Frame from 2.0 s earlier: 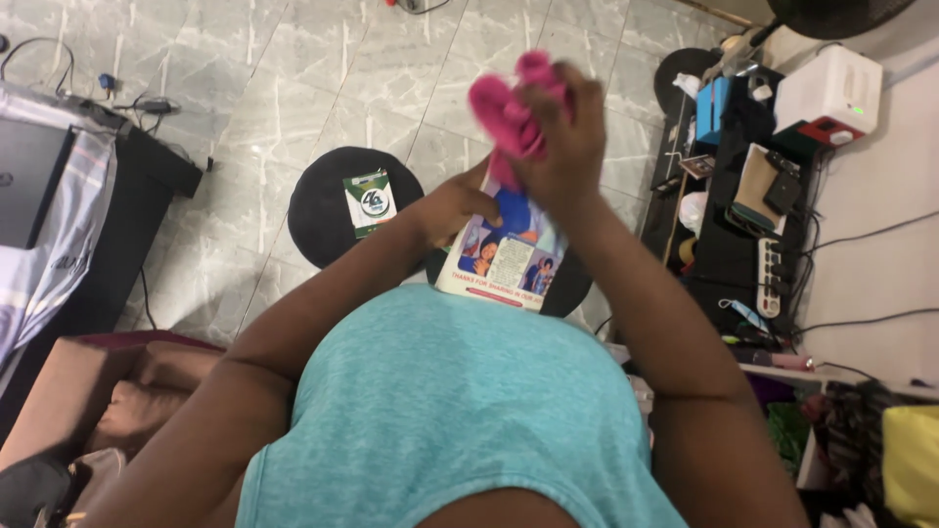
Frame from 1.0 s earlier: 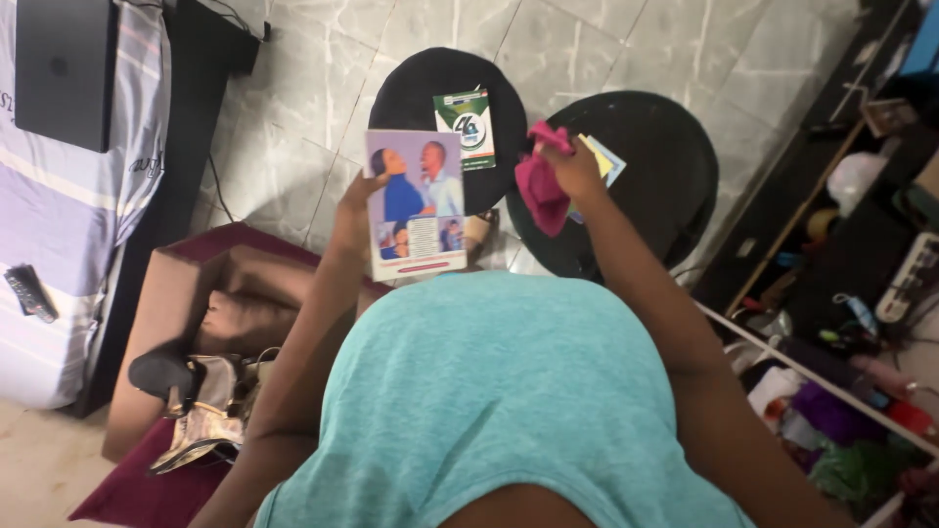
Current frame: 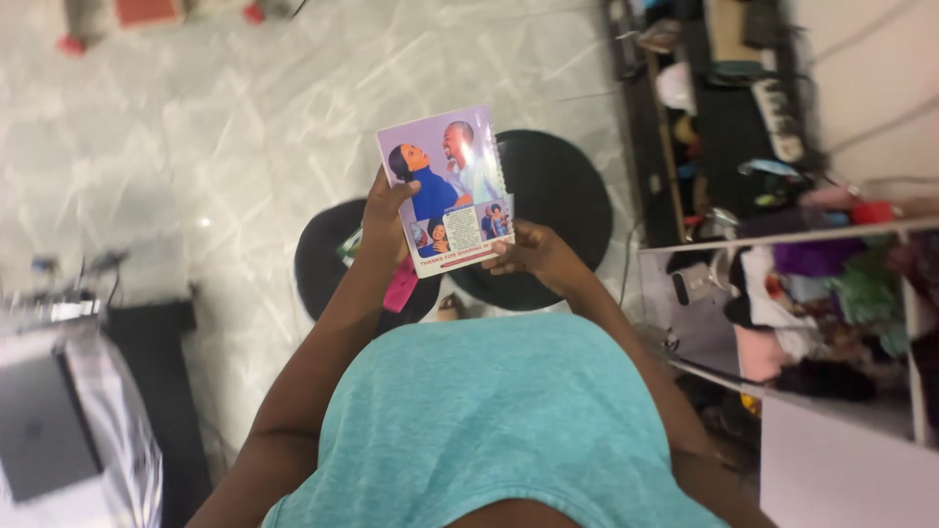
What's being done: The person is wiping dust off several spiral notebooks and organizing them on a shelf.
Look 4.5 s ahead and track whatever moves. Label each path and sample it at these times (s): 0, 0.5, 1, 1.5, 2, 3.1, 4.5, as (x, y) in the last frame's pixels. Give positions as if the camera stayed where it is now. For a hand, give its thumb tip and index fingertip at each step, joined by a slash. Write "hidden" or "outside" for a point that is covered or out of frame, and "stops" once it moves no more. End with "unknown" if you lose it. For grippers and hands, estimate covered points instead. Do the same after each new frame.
purple spiral notebook with couple photo: (448, 191) (674, 190) (916, 246) hidden outside hidden hidden
left hand: (411, 186)/(411, 152) (640, 154)/(646, 151) (897, 206)/(903, 201) outside outside outside (549, 316)/(534, 286)
right hand: (497, 243)/(487, 236) (679, 270)/(671, 249) (853, 336)/(850, 320) outside outside outside (641, 290)/(633, 278)

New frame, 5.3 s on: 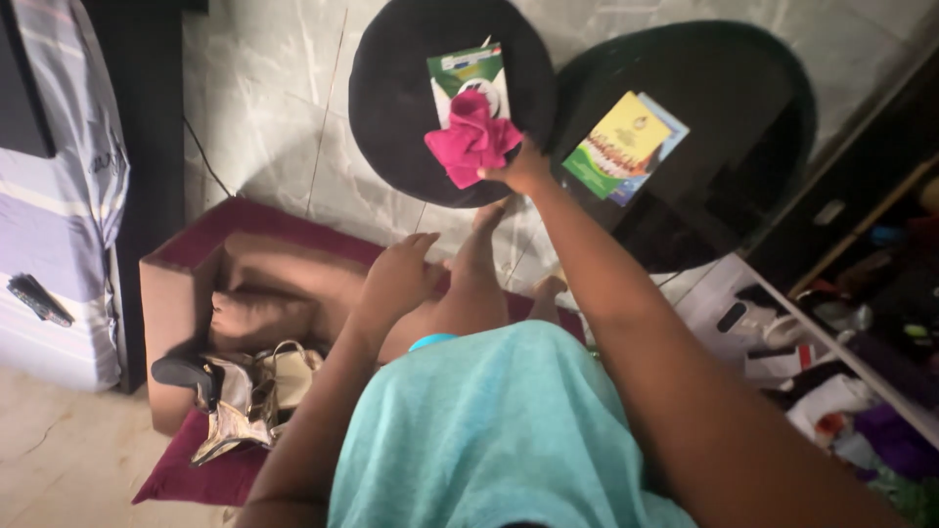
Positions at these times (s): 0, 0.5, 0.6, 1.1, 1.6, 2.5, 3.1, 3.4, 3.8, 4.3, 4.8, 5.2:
pink cleaning cloth: (471, 142) (456, 132) (454, 144) (563, 204) outside outside outside hidden hidden outside outside (905, 521)
green and white '46' notebook: (469, 91) (465, 85) (452, 97) (508, 276) (577, 309) outside (586, 478) (551, 519) (649, 364) (619, 180) (652, 313) (603, 410)
left hand: (447, 267)/(440, 236) (435, 265)/(427, 245) (437, 258)/(430, 232) (439, 192)/(493, 223) (516, 234)/(558, 226) (500, 320)/(728, 254) (415, 328)/(559, 222) (513, 350)/(619, 281) (596, 318)/(609, 175) (491, 130)/(612, 84) (511, 205)/(664, 126) (465, 261)/(640, 137)
right hand: (483, 174)/(530, 128) (471, 135)/(488, 128) (478, 152)/(483, 144) (550, 243)/(545, 221) outside (597, 304)/(702, 216) (468, 395)/(457, 333) (558, 281)/(685, 100) (728, 196)/outside (508, 393)/(587, 392) (594, 332)/(693, 262) (665, 269)/(799, 175)

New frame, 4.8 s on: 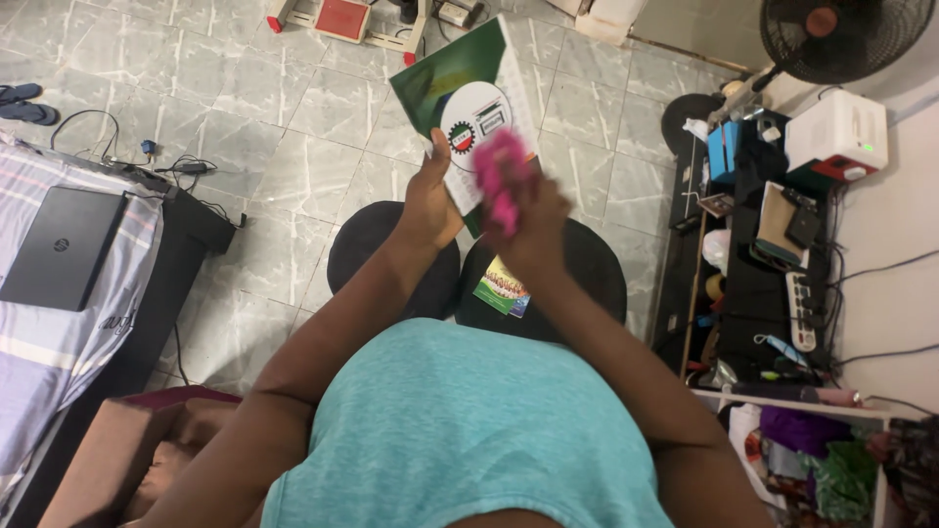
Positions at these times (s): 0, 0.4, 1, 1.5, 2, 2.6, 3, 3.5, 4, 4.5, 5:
pink cleaning cloth: (502, 179) (525, 139) (538, 170) (569, 129) (454, 199) (457, 168) (543, 106) (557, 145) (500, 206) (526, 143) (530, 168)
green and white '46' notebook: (467, 125) (452, 128) (468, 135) (440, 194) (470, 158) (509, 154) (508, 186) (474, 126) (460, 126) (483, 228) (440, 138)
left hand: (431, 137)/(483, 121) (416, 135)/(470, 115) (425, 157)/(404, 128) (378, 164)/(430, 147) (397, 156)/(426, 113) (397, 147)/(472, 130) (444, 131)/(500, 97) (379, 100)/(454, 64) (363, 116)/(420, 74) (414, 194)/(481, 162) (334, 103)/(406, 61)
right hand: (487, 225)/(503, 157) (507, 183)/(523, 122) (506, 170)/(505, 145) (547, 122)/(553, 100) (435, 236)/(424, 182) (431, 189)/(427, 138) (514, 123)/(534, 68) (540, 169)/(557, 132) (483, 238)/(477, 202) (510, 165)/(516, 124) (515, 192)/(520, 154)

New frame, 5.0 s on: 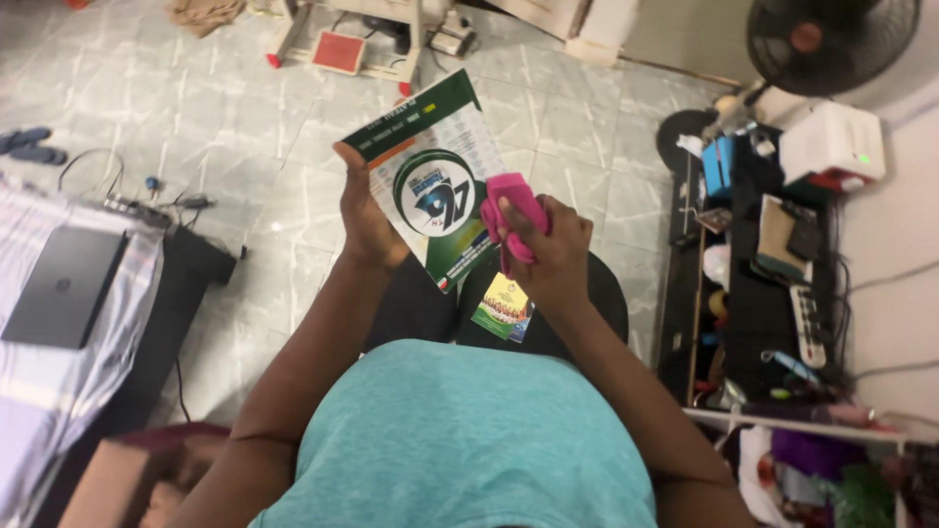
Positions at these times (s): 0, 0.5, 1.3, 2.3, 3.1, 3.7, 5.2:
pink cleaning cloth: (512, 213) (662, 302) outside outside hidden outside (577, 384)
green and white '46' notebook: (431, 183) (575, 280) (643, 450) hidden hidden hidden hidden
left hand: (336, 150)/(405, 118) (561, 198)/(621, 230) (707, 485)/(709, 461) outside unknown
right hand: (500, 234)/(502, 200) (663, 319)/(688, 282) (635, 513)/outside outside unknown

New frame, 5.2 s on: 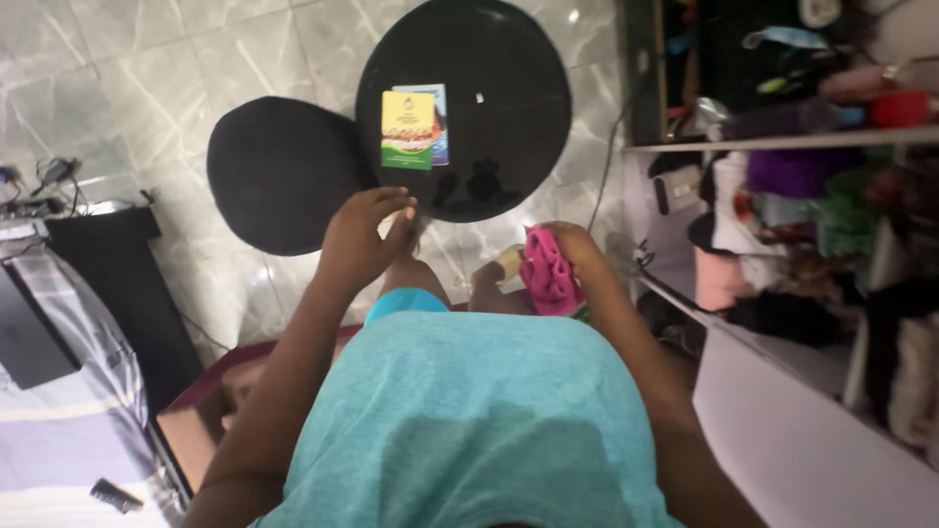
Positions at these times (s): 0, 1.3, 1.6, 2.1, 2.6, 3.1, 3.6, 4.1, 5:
pink cleaning cloth: (547, 273) (433, 207) (415, 170) (399, 180) (496, 176) (272, 141) outside (201, 70) outside
yellow and green notebook: (406, 129) (406, 129) (387, 98) (332, 42) (298, 32) (390, 23) (374, 128) (329, 78) (349, 94)
left hand: (409, 214)/(411, 203) (281, 214)/(287, 207) (304, 184)/(307, 179) (320, 106)/(299, 73) (278, 125)/(270, 100) (365, 143)/(377, 133) (336, 219)/(295, 92) (300, 181)/(257, 86) (242, 155)/(263, 51)
right hand: (546, 224)/(536, 224) (430, 175)/(440, 180) (413, 135)/(415, 125) (387, 117)/(385, 104) (482, 108)/(486, 80) (260, 180)/(246, 103) outside (203, 98)/(148, 6) outside

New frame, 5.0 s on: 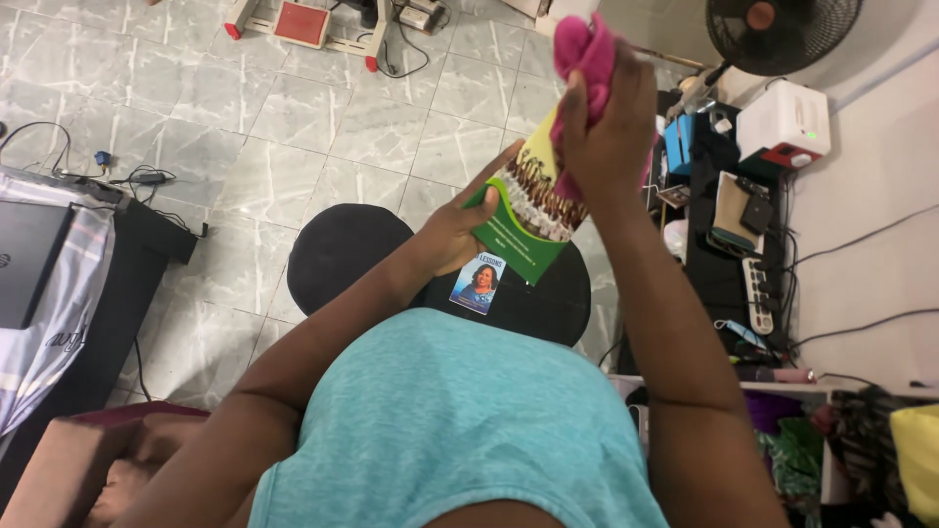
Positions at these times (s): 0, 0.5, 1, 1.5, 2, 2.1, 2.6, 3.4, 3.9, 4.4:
pink cleaning cloth: (582, 81) (613, 93) (657, 115) (590, 234) (501, 175) (491, 169) (460, 190) (536, 161) (506, 192) (532, 178)
yellow and green notebook: (540, 191) (553, 202) (571, 201) (560, 163) (543, 150) (542, 163) (487, 160) (494, 147) (528, 149) (537, 158)
left hand: (494, 190)/(518, 149) (512, 195)/(547, 157) (532, 192)/(566, 161) (515, 186)/(518, 139) (479, 154)/(528, 142) (458, 145)/(525, 158) (413, 155)/(466, 141) (466, 134)/(492, 111) (413, 120)/(509, 112) (439, 121)/(529, 122)
right hand: (580, 77)/(613, 40) (609, 86)/(642, 64) (650, 108)/(683, 87) (616, 184)/(604, 159) (486, 199)/(517, 140) (478, 182)/(500, 131) (444, 192)/(463, 144) (531, 163)/(562, 115) (485, 206)/(483, 162) (506, 193)/(497, 148)

